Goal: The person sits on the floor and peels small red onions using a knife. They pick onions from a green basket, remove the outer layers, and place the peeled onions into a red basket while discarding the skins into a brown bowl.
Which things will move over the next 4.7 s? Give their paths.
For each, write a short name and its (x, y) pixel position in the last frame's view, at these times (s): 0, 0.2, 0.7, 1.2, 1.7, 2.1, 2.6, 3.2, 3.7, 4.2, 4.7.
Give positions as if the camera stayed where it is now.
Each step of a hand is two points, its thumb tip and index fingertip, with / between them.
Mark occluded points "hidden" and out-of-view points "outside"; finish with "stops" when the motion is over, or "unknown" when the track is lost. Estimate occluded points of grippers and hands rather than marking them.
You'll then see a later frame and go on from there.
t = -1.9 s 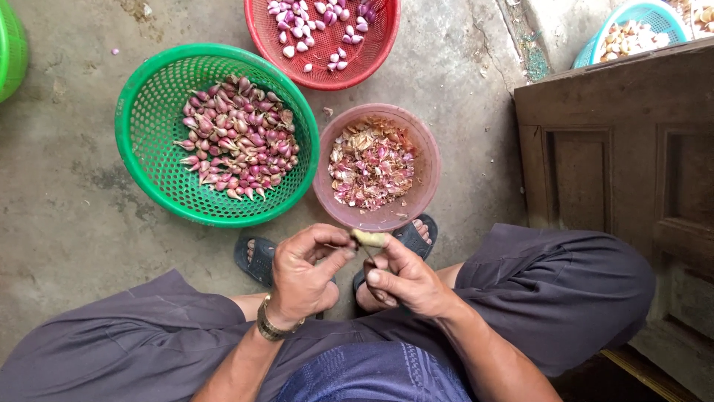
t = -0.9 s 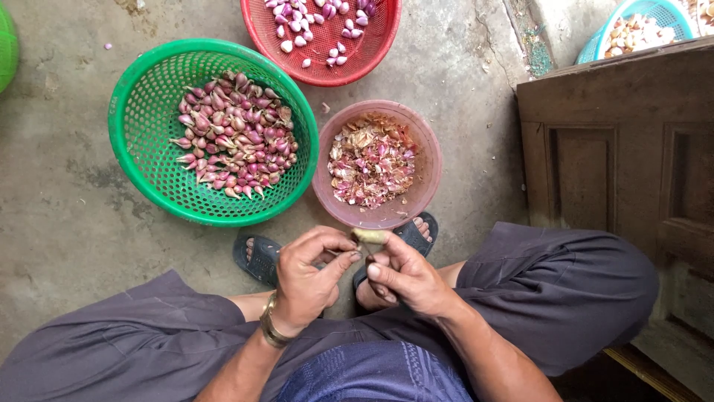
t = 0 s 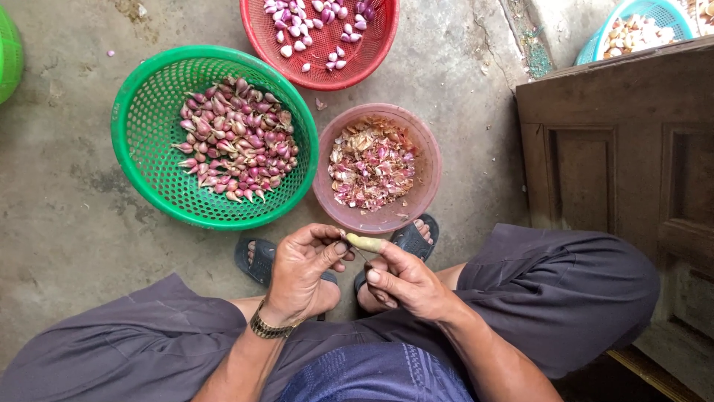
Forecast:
small knife with green handle: (368, 260) (372, 254) (370, 254) (367, 259) (371, 252) (370, 254) (371, 253) (377, 241) (372, 249) (376, 254) (363, 258)
small red onion: (344, 241) (348, 238) (346, 239) (344, 243) (342, 238) (339, 234) (345, 234) (338, 209) hidden hidden hidden
small red onion: hidden hidden hidden hidden hidden hidden hidden hidden hidden (303, 164) (342, 235)
left hand: (347, 244)/(339, 236) (349, 242)/(346, 232) (351, 247)/(345, 229) (352, 247)/(345, 237) (345, 243)/(340, 231) (340, 238)/(331, 230) (347, 239)/(336, 224) (332, 207)/(329, 203) (256, 148)/(254, 143) (306, 176)/(300, 158) (348, 245)/(340, 228)
right hand: (373, 273)/(352, 241) (377, 268)/(358, 236) (376, 264)/(361, 232) (372, 273)/(355, 233) (375, 264)/(361, 230) (371, 267)/(356, 228) (374, 266)/(358, 231) (374, 250)/(368, 209) (370, 256)/(363, 215) (374, 256)/(358, 221) (370, 282)/(352, 234)

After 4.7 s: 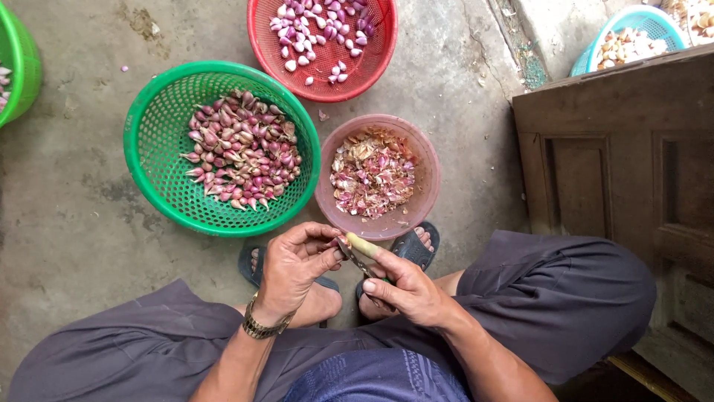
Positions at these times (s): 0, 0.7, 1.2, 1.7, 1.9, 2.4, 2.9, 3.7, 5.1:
small knife with green handle: (360, 265) (365, 264) (375, 250) (383, 244) (373, 257) (376, 256) (364, 264) (377, 250) (371, 264)
small red onion: (339, 242) (345, 247) (352, 234) (344, 232) (345, 232) (341, 237) (338, 242) (346, 237) (345, 241)
left hand: (345, 252)/(337, 235) (352, 254)/(343, 245) (353, 239)/(351, 226) (344, 240)/(341, 223) (343, 240)/(337, 225) (341, 242)/(339, 229) (352, 248)/(338, 237) (341, 243)/(340, 223) (347, 248)/(342, 235)
right hand: (367, 289)/(349, 241) (368, 276)/(352, 245) (376, 260)/(365, 233) (382, 252)/(375, 214) (376, 265)/(361, 223) (377, 269)/(363, 229) (366, 282)/(349, 238) (376, 259)/(366, 229) (374, 275)/(358, 234)

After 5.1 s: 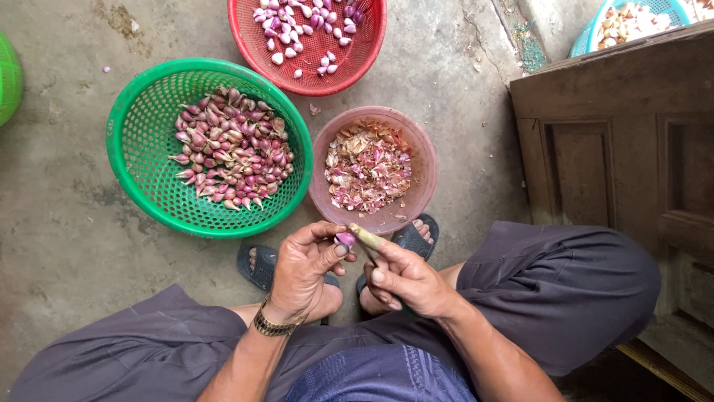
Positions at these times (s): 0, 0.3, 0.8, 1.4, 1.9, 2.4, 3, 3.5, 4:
small knife with green handle: (371, 261) (368, 260) (370, 253) (372, 258) (375, 256) (375, 256) (366, 260) (375, 254) (383, 236)
small red onion: (345, 239) (340, 239) (345, 241) (346, 237) (349, 241) (342, 238) (335, 238) (339, 233) (332, 195)
left hand: (347, 246)/(341, 232) (345, 244)/(338, 235) (349, 250)/(343, 230) (346, 246)/(339, 224) (345, 247)/(342, 236) (333, 240)/(335, 226) (343, 243)/(330, 233) (342, 248)/(333, 224) (326, 191)/(324, 189)
right hand: (375, 273)/(357, 231) (368, 273)/(350, 234) (374, 264)/(358, 231) (371, 269)/(354, 218) (379, 268)/(361, 228) (376, 271)/(360, 229) (365, 271)/(349, 236) (372, 261)/(361, 226) (379, 245)/(377, 203)

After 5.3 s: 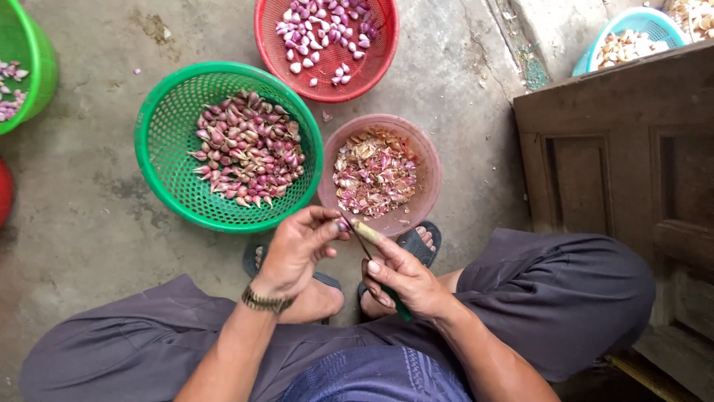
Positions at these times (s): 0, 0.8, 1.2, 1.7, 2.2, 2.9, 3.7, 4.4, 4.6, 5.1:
small knife with green handle: (368, 256) (362, 260) (363, 261) (375, 254) (368, 262) (378, 248) (369, 259) (372, 255) (377, 249) (380, 248)
small red onion: (343, 226) (344, 238) (341, 241) (351, 240) (344, 241) (350, 238) (347, 242) (345, 238) (339, 233) (336, 232)
left hand: (335, 224)/(337, 211) (351, 245)/(343, 231) (352, 251)/(342, 240) (349, 242)/(352, 228) (352, 246)/(339, 236) (347, 240)/(348, 229) (350, 243)/(348, 236) (353, 244)/(346, 226) (337, 236)/(337, 219) (330, 234)/(333, 216)
right hand: (372, 263)/(355, 222) (367, 280)/(354, 234) (367, 280)/(353, 235) (378, 262)/(363, 229) (367, 280)/(353, 233) (380, 260)/(367, 219) (374, 272)/(358, 239) (376, 266)/(363, 235) (378, 259)/(367, 230) (380, 255)/(372, 224)

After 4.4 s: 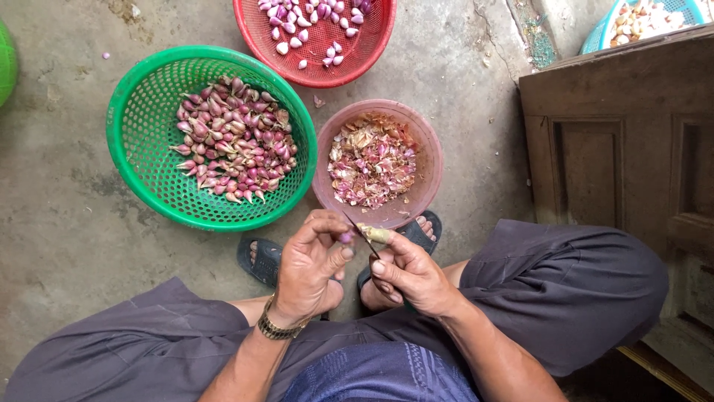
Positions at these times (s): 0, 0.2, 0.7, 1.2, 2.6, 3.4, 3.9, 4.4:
small knife with green handle: (374, 251) (378, 245) (382, 244) (385, 243) (389, 232) (380, 238) (387, 240) (392, 233)
small red onion: (345, 237) (337, 230) (334, 230) (334, 230) (332, 189) hidden hidden hidden
small red onion: hidden hidden hidden hidden hidden (266, 146) (368, 251) (359, 236)
left hand: (353, 243)/(345, 223) (336, 235)/(335, 216) (328, 233)/(330, 213) (336, 232)/(332, 222) (326, 187)/(323, 183) (283, 150)/(275, 146) (368, 259)/(369, 253) (366, 245)/(367, 230)
right hand: (377, 263)/(363, 231) (380, 255)/(367, 225) (382, 251)/(372, 218) (379, 253)/(371, 211) (384, 240)/(381, 202) (373, 248)/(367, 208) (376, 250)/(382, 208) (383, 247)/(385, 200)

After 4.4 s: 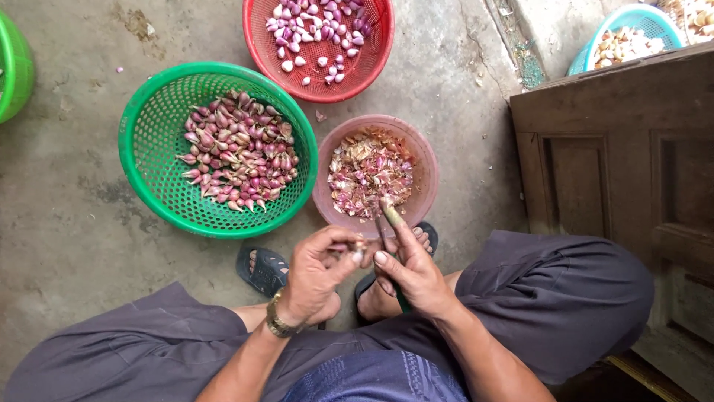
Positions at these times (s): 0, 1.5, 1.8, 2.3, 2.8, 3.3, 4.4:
small knife with green handle: (389, 243) (367, 265) (370, 263) (377, 258) (366, 264) (375, 260) (382, 257)
left hand: (364, 254)/(365, 239) (353, 252)/(344, 243) (356, 250)/(352, 246) (342, 241)/(341, 228) (353, 247)/(344, 238) (351, 245)/(348, 234) (348, 245)/(341, 231)
right hand: (380, 257)/(382, 211) (371, 283)/(359, 242) (374, 278)/(361, 243) (376, 272)/(366, 227) (372, 286)/(355, 242) (377, 273)/(363, 239) (379, 271)/(368, 223)

